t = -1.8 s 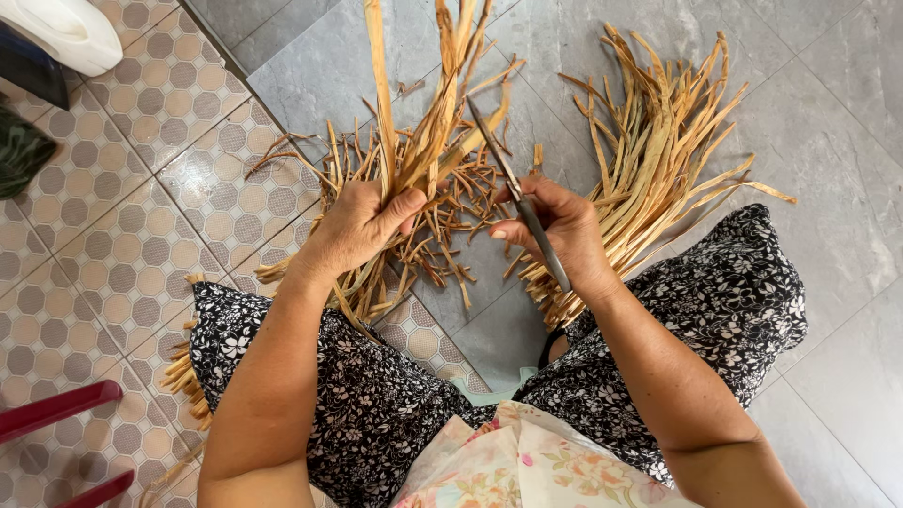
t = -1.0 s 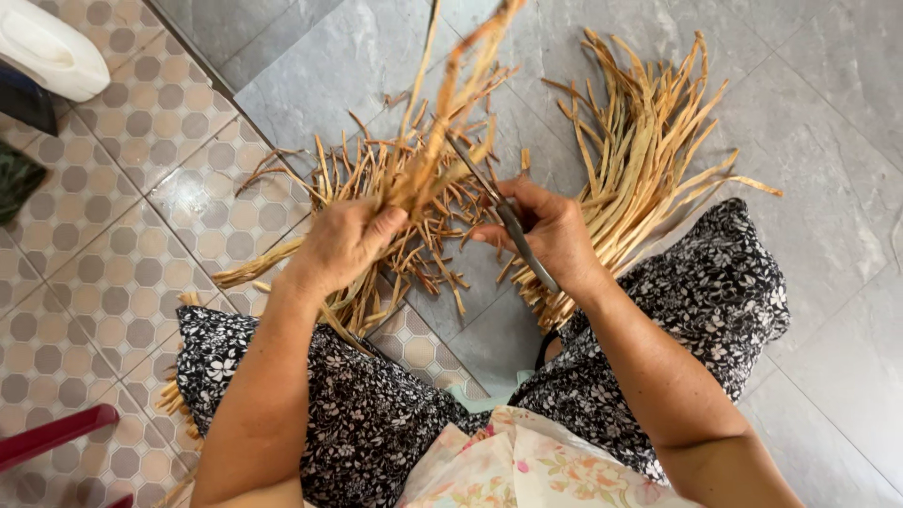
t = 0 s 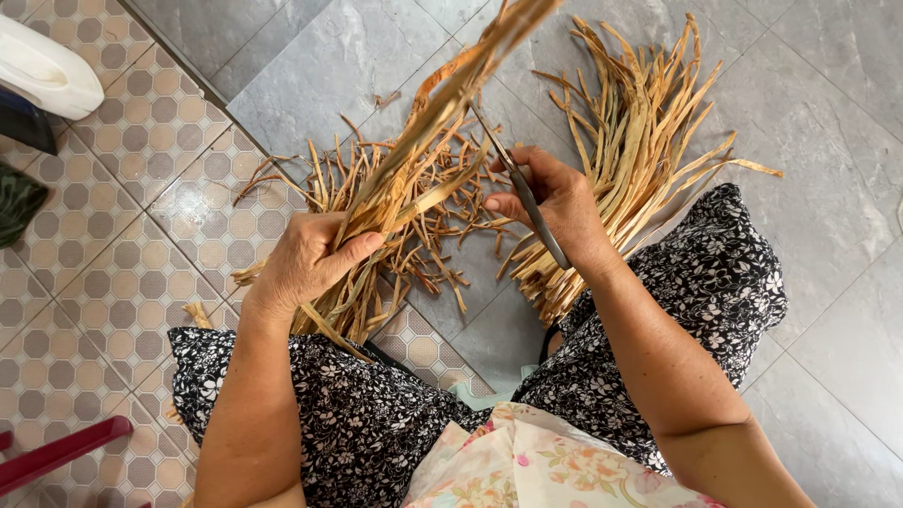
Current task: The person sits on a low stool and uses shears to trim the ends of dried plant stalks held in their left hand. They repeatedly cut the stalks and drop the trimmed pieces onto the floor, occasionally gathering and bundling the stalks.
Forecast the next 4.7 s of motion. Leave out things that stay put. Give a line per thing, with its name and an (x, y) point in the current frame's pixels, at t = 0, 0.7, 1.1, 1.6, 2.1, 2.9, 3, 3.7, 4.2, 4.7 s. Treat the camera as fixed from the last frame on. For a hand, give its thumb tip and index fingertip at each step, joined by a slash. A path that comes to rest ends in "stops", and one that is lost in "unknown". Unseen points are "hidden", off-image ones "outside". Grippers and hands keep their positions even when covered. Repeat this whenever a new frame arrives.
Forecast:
metal shears: (516, 178) (516, 180) (514, 188) (491, 189) (539, 171) (577, 141) (581, 138) (526, 177) (542, 153) (483, 229)
small handful of dried stalks: (384, 190) (352, 184) (344, 181) (391, 217) (367, 193) (370, 214) (377, 223) (352, 231) (318, 223) (312, 211)
left hand: (377, 237)/(369, 242) (352, 217)/(377, 220) (353, 218)/(375, 220) (392, 243)/(390, 250) (362, 232)/(364, 241) (370, 249)/(369, 250) (376, 256)/(373, 261) (355, 267)/(367, 265) (330, 246)/(351, 237) (325, 224)/(356, 225)
right hand: (487, 205)/(496, 167) (487, 213)/(495, 183) (506, 228)/(496, 202) (483, 219)/(467, 202) (515, 192)/(510, 172) (553, 160)/(552, 135) (558, 157)/(557, 129) (515, 204)/(504, 178) (519, 170)/(518, 161) (466, 264)/(465, 225)

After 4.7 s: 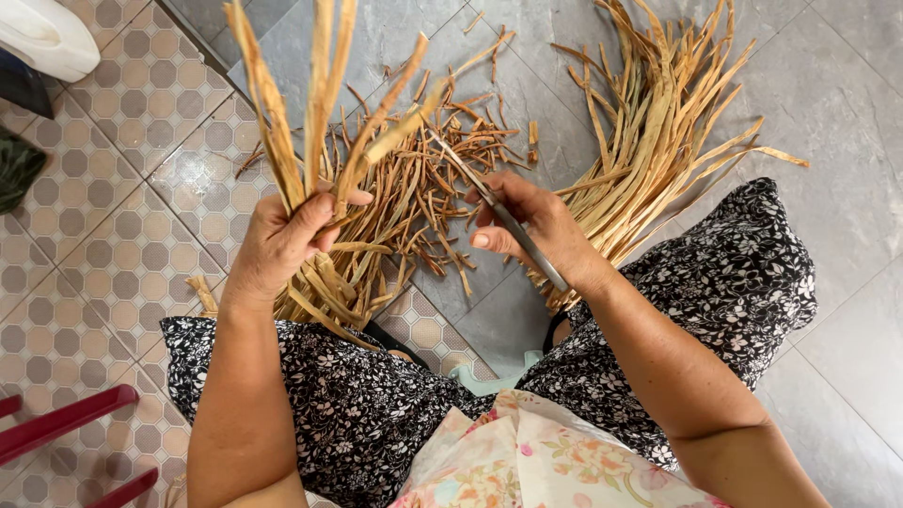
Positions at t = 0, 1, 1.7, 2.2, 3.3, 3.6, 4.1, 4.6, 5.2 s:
metal shears: (494, 206) (505, 197) (511, 146) (449, 226) (834, 158) (862, 140) (806, 155) (772, 170) (698, 239)
small handful of dried stalks: (313, 183) (263, 189) (240, 202) (321, 149) (633, 89) (618, 166) hidden hidden hidden
large bundle of pale dried stalks: (642, 158) (642, 158) (642, 158) (642, 158) (642, 158) (642, 158) (630, 116) (571, 159) (610, 149)
left hand: (327, 198)/(360, 200) (283, 209)/(316, 200) (249, 215)/(296, 212) (333, 121)/(354, 147) (633, 111)/(635, 78) (596, 226)/(584, 182) (607, 228)/(568, 170) (590, 271)/(544, 217) (578, 250)/(541, 200)
right hand: (474, 244)/(474, 202) (489, 207)/(479, 200) (497, 153)/(490, 155) (412, 245)/(422, 187) (896, 85)/(862, 90) outside (851, 111)/(818, 98) (786, 140)/(760, 132) (855, 234)/(851, 232)

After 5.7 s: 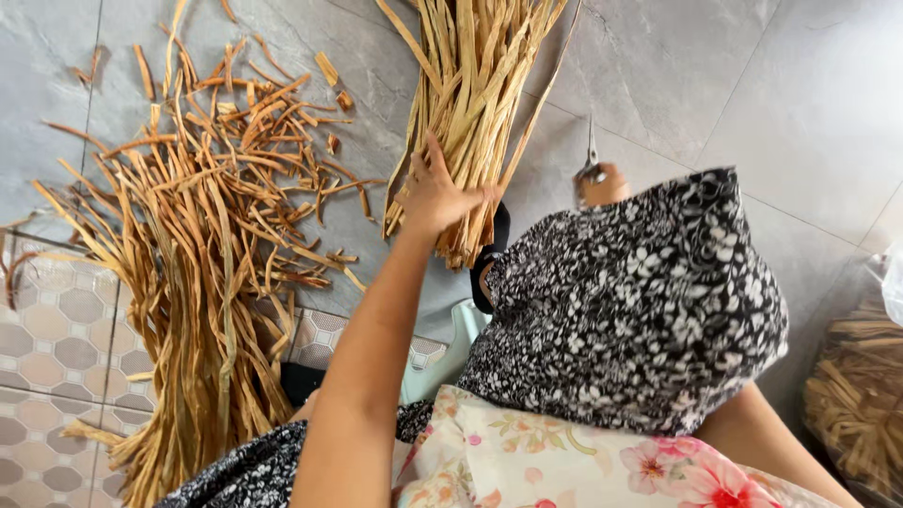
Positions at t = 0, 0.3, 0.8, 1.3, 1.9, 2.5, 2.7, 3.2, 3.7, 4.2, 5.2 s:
metal shears: (591, 164) (560, 157) (546, 143) stops
large bundle of pale dried stalks: (473, 106) (476, 78) (438, 44) (421, 13) (417, 20) (426, 21) (420, 21) (410, 12) (409, 17) (417, 15) (417, 26)
single long dried stalk: hidden (541, 98) (505, 101) (469, 104) (595, 127) (486, 78) (456, 108) (623, 88) (517, 111) (470, 92) (488, 125)
left hand: (497, 195)/(423, 137) (477, 188)/(408, 135) (443, 135)/(377, 81) (436, 114)/(359, 62) (442, 129)/(376, 66) (451, 139)/(384, 67) (454, 140)/(385, 74) (448, 138)/(384, 73) (409, 124)/(372, 54) (413, 126)/(378, 49) (426, 144)/(379, 71)
right hand: (573, 172)/(595, 160) (537, 167)/(547, 161) (449, 107)/(441, 110) (465, 104)/(465, 109) (617, 94)/(608, 90) (469, 120)/(465, 119) (452, 115)/(442, 109) (597, 103)/(601, 103) (481, 130)/(485, 128) (418, 142)/(410, 138) (457, 128)/(454, 120)

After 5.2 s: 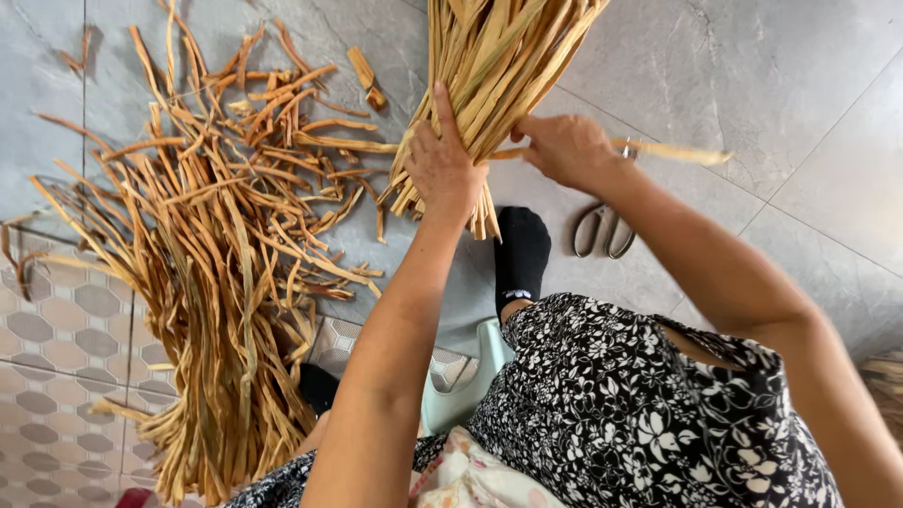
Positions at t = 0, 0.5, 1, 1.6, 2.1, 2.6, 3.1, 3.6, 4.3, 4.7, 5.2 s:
large bundle of pale dried stalks: (491, 78) (502, 76) (495, 79) (508, 78) (501, 47) (467, 32) (472, 41) (485, 47) (452, 453) outside outside
single long dried stalk: (564, 150) (476, 159) (457, 163) (466, 152) (388, 134) (400, 111) (434, 129) (411, 103) outside outside outside
left hand: (485, 167)/(432, 87) (422, 162)/(404, 122) (406, 144)/(405, 171) (436, 141)/(423, 139) (421, 134)/(424, 145) (409, 130)/(403, 112) (426, 129)/(418, 101) (426, 143)/(402, 118) outside/(270, 505) outside outside
right hand: (524, 153)/(522, 139) (437, 136)/(436, 139) (426, 134)/(418, 137) (426, 145)/(422, 132) (409, 125)/(413, 107) (417, 147)/(383, 75) (416, 145)/(412, 134) (412, 118)/(418, 128) outside outside outside

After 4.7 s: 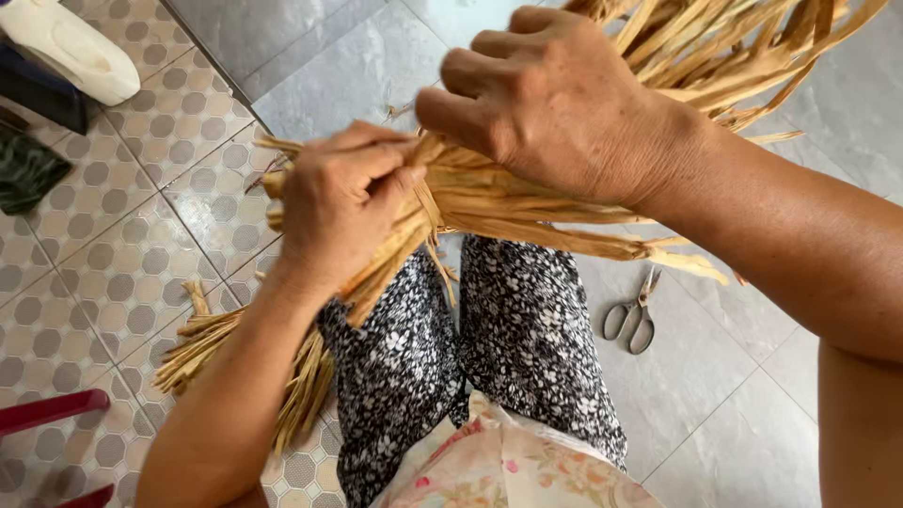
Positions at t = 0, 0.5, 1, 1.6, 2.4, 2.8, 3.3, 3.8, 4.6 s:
large bundle of pale dried stalks: (522, 183) (523, 78) (513, 86) (517, 88) (519, 103) (507, 100) (518, 101) (512, 111) (504, 109)
single long dried stalk: (426, 198) (422, 168) (429, 168) (441, 173) (437, 169) (435, 161) (432, 156) (436, 170) (423, 186)
left hand: (422, 160)/(415, 152) (408, 153)/(399, 148) (415, 157)/(412, 145) (425, 165)/(426, 146) (416, 152)/(400, 150) (408, 161)/(395, 150) (416, 165)/(405, 164) (435, 187)/(413, 175) (401, 180)/(392, 176)
right hand: (458, 127)/(470, 112) (389, 131)/(416, 124) (421, 175)/(455, 197) (457, 178)/(482, 175) (448, 163)/(467, 160) (442, 171)/(449, 162) (438, 163)/(450, 161) (459, 186)/(456, 166) (464, 171)/(467, 161)

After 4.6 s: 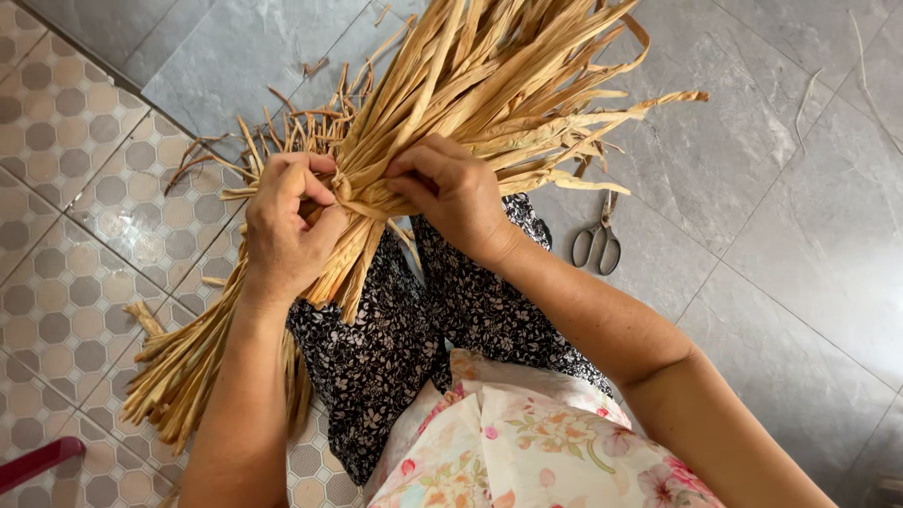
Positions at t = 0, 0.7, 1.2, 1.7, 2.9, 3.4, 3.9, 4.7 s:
metal shears: (601, 230) (601, 230) hidden hidden hidden (693, 206) (596, 194) (320, 160)
large bundle of pale dried stalks: (430, 113) (380, 121) (412, 94) (565, 71) (305, 197) stops
single long dried stalk: (360, 200) (343, 159) (395, 67) (588, 85) hidden hidden (485, 165) (485, 165)
thick handful of dried stalks: hidden hidden hidden hidden (223, 329) (236, 327) (233, 320) (202, 322)
left hand: (332, 199)/(320, 198) (335, 167)/(332, 156) (386, 160)/(324, 72) (239, 201)/(242, 176) (181, 315)/(175, 310) (251, 345)/(208, 326) (244, 337)/(225, 328) (226, 320)/(211, 312)
right hand: (393, 182)/(395, 172) (462, 221)/(444, 185) (414, 87)/(428, 19) (668, 9)/(690, 10) (559, 241)/(571, 250) (702, 147)/(685, 164) (560, 52)/(560, 39) (369, 130)/(361, 96)

